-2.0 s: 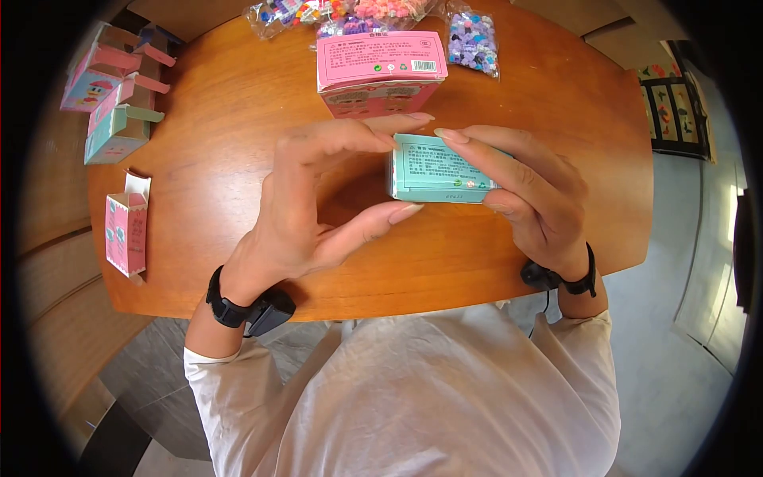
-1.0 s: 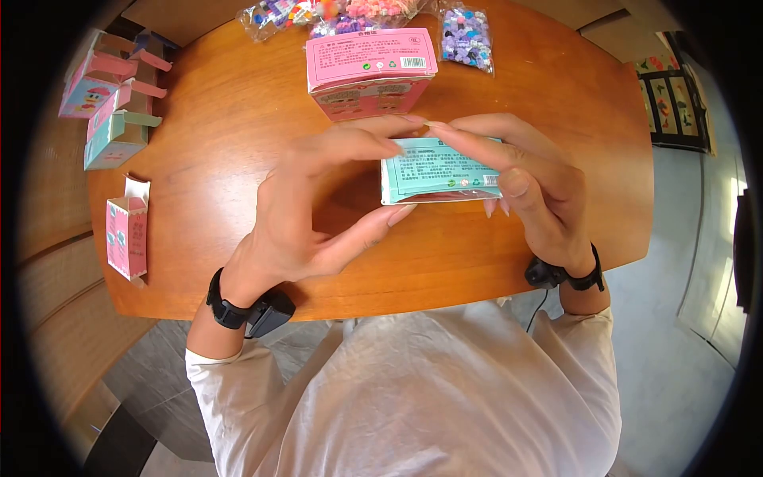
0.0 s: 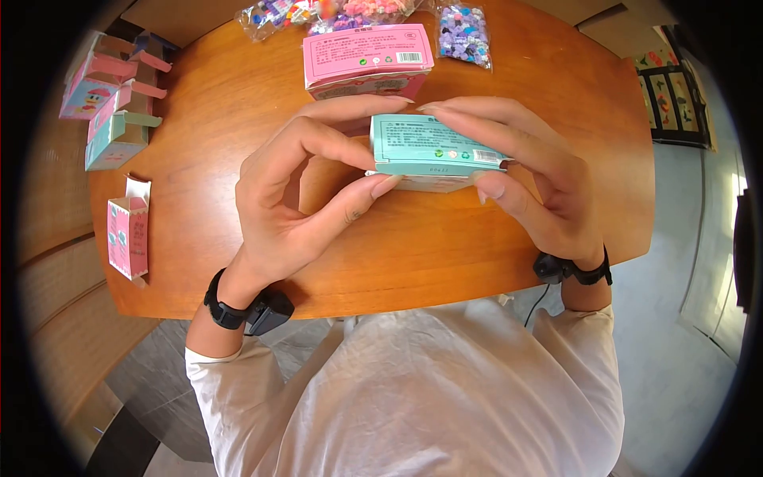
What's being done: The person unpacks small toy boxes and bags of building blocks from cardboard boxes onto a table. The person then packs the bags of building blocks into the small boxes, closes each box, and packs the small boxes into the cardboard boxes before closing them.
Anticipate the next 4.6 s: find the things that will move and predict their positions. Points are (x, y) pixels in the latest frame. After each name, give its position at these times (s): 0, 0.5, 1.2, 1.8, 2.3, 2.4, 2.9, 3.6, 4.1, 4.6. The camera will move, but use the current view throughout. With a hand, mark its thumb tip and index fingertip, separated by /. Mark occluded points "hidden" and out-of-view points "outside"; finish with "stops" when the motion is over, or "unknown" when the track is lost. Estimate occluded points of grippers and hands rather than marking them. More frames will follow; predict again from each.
teal toy box with warning label: (436, 149) (429, 153) (429, 150) (433, 147) (430, 173) (432, 186) (427, 181) (379, 149) (373, 109) (373, 109)
left hand: (384, 178)/(378, 156) (375, 169)/(370, 125) (367, 172)/(388, 151) (384, 193)/(418, 133) (406, 204)/(416, 107) (410, 212)/(415, 108) (390, 211)/(390, 96) (352, 185)/(321, 92) (112, 118)/(97, 78) (100, 170)/(92, 132)
right hand: (485, 182)/(441, 112) (489, 178)/(439, 119) (488, 173)/(437, 119) (457, 177)/(431, 105) (467, 241)/(460, 84) (502, 293)/(487, 89) (486, 310)/(521, 140) (407, 189)/(430, 136) (407, 157)/(438, 115) (509, 65)/(483, 82)

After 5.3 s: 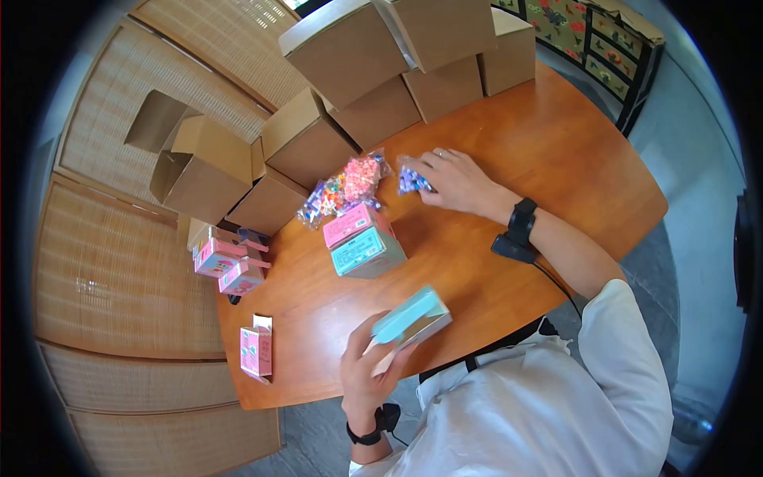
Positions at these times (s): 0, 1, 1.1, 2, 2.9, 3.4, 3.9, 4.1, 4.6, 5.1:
teal toy box with warning label: (367, 253) (367, 253) (367, 253) (367, 253) (367, 253) (367, 253) (362, 246) (372, 245) (256, 264) (196, 186)
pink toy box with warning label: (353, 223) (353, 223) (353, 223) (353, 223) (353, 223) (353, 223) (350, 222) (357, 223) (236, 244) (203, 180)
teal toy box with YNP logo: (409, 322) (446, 291) (452, 290) (456, 295) (459, 298) (392, 282) (389, 268) (394, 268) (301, 285) (116, 242)
bag of blue and lilac blocks: (414, 179) (440, 322) (444, 311) hidden hidden hidden hidden hidden hidden hidden
left hand: (412, 345)/(399, 328) (428, 329)/(401, 306) (427, 329)/(400, 305) (427, 325)/(416, 310) (429, 323)/(420, 303) (365, 314)/(344, 292) (379, 300)/(326, 227) (388, 299)/(335, 231) (294, 301)/(226, 267) (93, 270)/(85, 244)
right hand: (424, 190)/(409, 162) (442, 327)/(420, 301) (439, 318)/(421, 291) (445, 317)/(423, 278) (453, 314)/(422, 291) (396, 300)/(382, 256) (387, 307)/(356, 251) (393, 305)/(368, 267) (280, 220)/(271, 163) (179, 158)/(188, 120)

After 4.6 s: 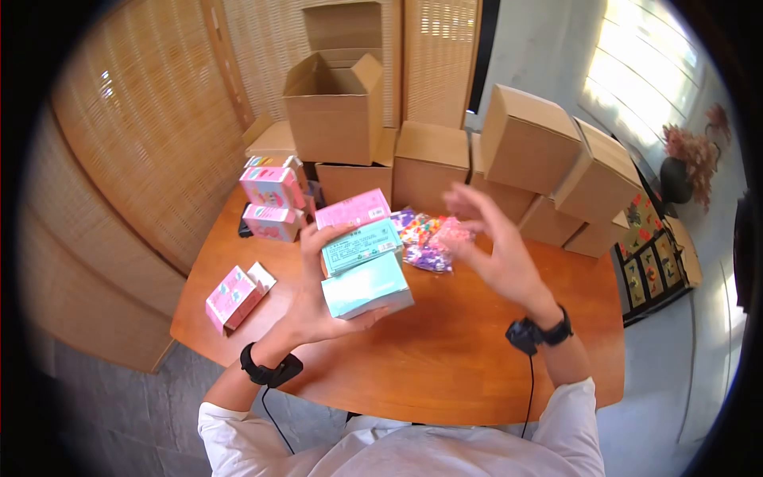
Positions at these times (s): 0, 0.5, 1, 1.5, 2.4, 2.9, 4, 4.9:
teal toy box with warning label: (361, 247) (378, 129) (394, 34) (394, 72) hidden hidden hidden hidden
pink toy box with warning label: (353, 211) (372, 128) (390, 63) (357, 88) hidden hidden hidden hidden
teal toy box with YNP logo: (367, 290) (254, 73) (389, 3) (416, 55) hidden hidden hidden hidden
brown cardboard box: (334, 110) (342, 115) (407, 98) (410, 115) (410, 118) (413, 124) (432, 129) (428, 125)
left hand: (379, 308)/(344, 228) (245, 80)/(234, 41) outside/(387, 7) (438, 53)/(407, 55) (415, 78)/(408, 62) (395, 124)/(389, 93) (411, 120)/(401, 99) (410, 109)/(383, 77)
right hand: (444, 244)/(459, 188) (353, 82)/(386, 62) (431, 75)/(434, 78) (442, 102)/(453, 89) (435, 100)/(448, 70) (439, 61)/(462, 36) (450, 20)/(456, 10) (446, 105)/(446, 89)

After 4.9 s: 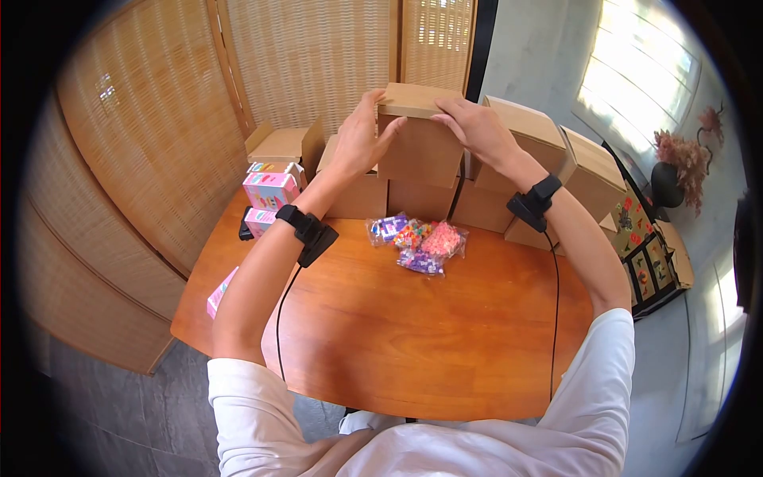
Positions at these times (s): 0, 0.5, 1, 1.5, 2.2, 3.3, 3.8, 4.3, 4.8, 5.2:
brown cardboard box: (420, 136) (422, 136) (431, 129) (446, 136) (439, 163) (439, 163) (439, 163) (439, 163) hidden hidden
pink and blue toy box: (271, 190) (271, 190) (271, 190) (271, 190) (271, 190) (412, 267) (450, 309) (433, 305) (438, 304) (440, 305)
bag of pink blocks: (444, 240) (444, 240) (444, 240) (444, 240) (444, 240) (444, 240) (444, 240) (444, 240) (444, 253) (519, 252)
left hand: (404, 121)/(379, 90) (400, 117)/(396, 100) (414, 133)/(404, 102) (422, 131)/(407, 95) (229, 248)/(220, 228) (406, 281)/(398, 241) (435, 322)/(448, 306) (417, 319)/(409, 290) (414, 320)/(411, 294) (417, 323)/(412, 298)
right hand: (437, 117)/(438, 102) (439, 119)/(434, 106) (438, 203)/(439, 159) (495, 315)/(488, 303) (514, 301)/(503, 301) (496, 315)/(490, 299) (483, 301)/(478, 301) (460, 254)/(449, 234) (450, 262)/(445, 244) (521, 253)/(502, 247)

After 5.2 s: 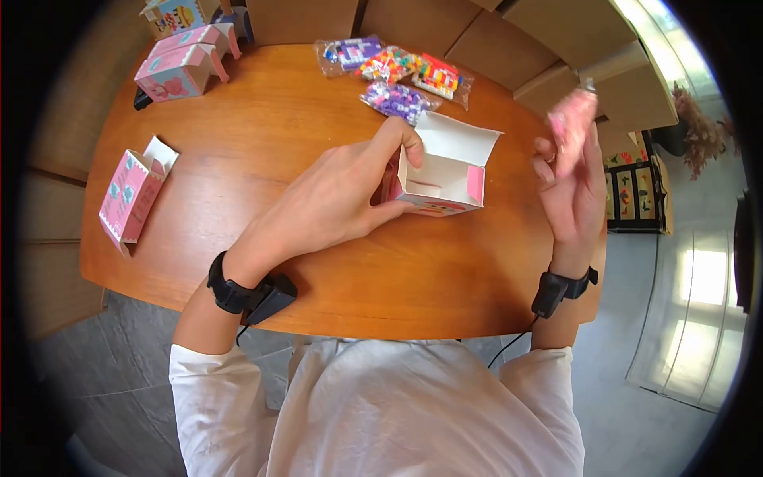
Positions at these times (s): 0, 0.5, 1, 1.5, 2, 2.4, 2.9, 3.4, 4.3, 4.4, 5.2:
pink and blue toy box: (441, 175) (449, 177) (449, 188) (451, 207) (451, 200) (456, 201) (450, 194) (451, 197) (444, 197) (444, 194) (447, 203)
bag of pink blocks: (571, 125) (465, 217) (447, 192) (439, 212) (441, 206) (447, 206) (437, 212) (443, 212) hidden hidden (435, 221)
bag of red, yellow and white blocks: (439, 78) (439, 78) (439, 78) (439, 78) (448, 95) (568, 131) (479, 204) (489, 213) (461, 211) (471, 206) (480, 203)
left hand: (408, 205)/(403, 161) (409, 211)/(416, 158) (414, 215)/(418, 154) (410, 232)/(440, 189) (421, 226)/(435, 176) (414, 222)/(432, 178) (408, 223)/(425, 167) (415, 226)/(424, 171) (418, 233)/(428, 179) stops
right hand: (591, 131)/(558, 110) (460, 216)/(464, 190) (467, 206)/(474, 180) (484, 110)/(476, 101) (440, 104)/(463, 87) (568, 131)/(567, 112) (480, 220)/(501, 186) (489, 226)/(497, 196) (458, 222)/(454, 190) (465, 219)/(465, 192) (494, 215)/(503, 206)

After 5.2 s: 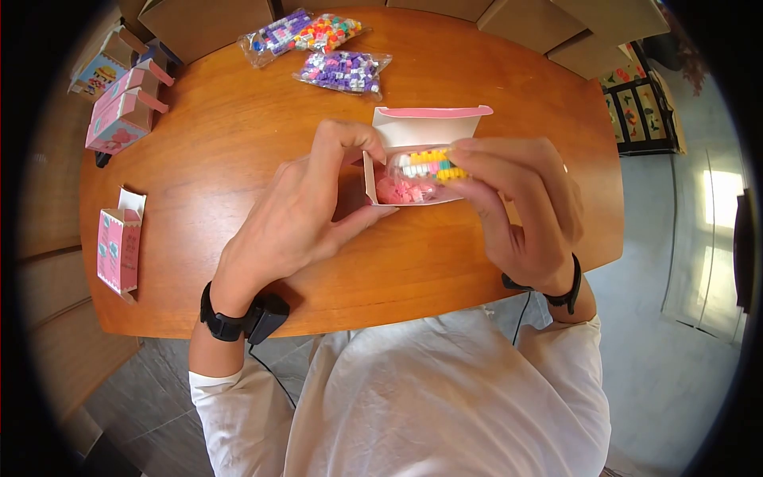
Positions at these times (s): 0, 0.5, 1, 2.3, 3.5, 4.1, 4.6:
pink and blue toy box: (417, 165) (419, 164) (423, 167) (414, 176) (433, 185) (425, 191) (420, 188)
bag of pink blocks: (405, 190) (400, 190) (407, 182) hidden hidden (405, 209) (404, 211)
bag of red, yellow and white blocks: (429, 166) (438, 175) (583, 166) (508, 199) (524, 243) (469, 244) (430, 257)
left hand: (387, 213)/(372, 145) (386, 214)/(370, 145) (384, 200)/(374, 142) (382, 221)/(373, 200) (401, 239)/(404, 185) (377, 228)/(364, 190) (378, 233)/(363, 188)
right hand: (462, 172)/(467, 160) (450, 183)/(438, 149) (595, 196)/(614, 148) (508, 211)/(519, 176) (517, 247)/(524, 212) (470, 248)/(487, 218) (453, 252)/(450, 222)

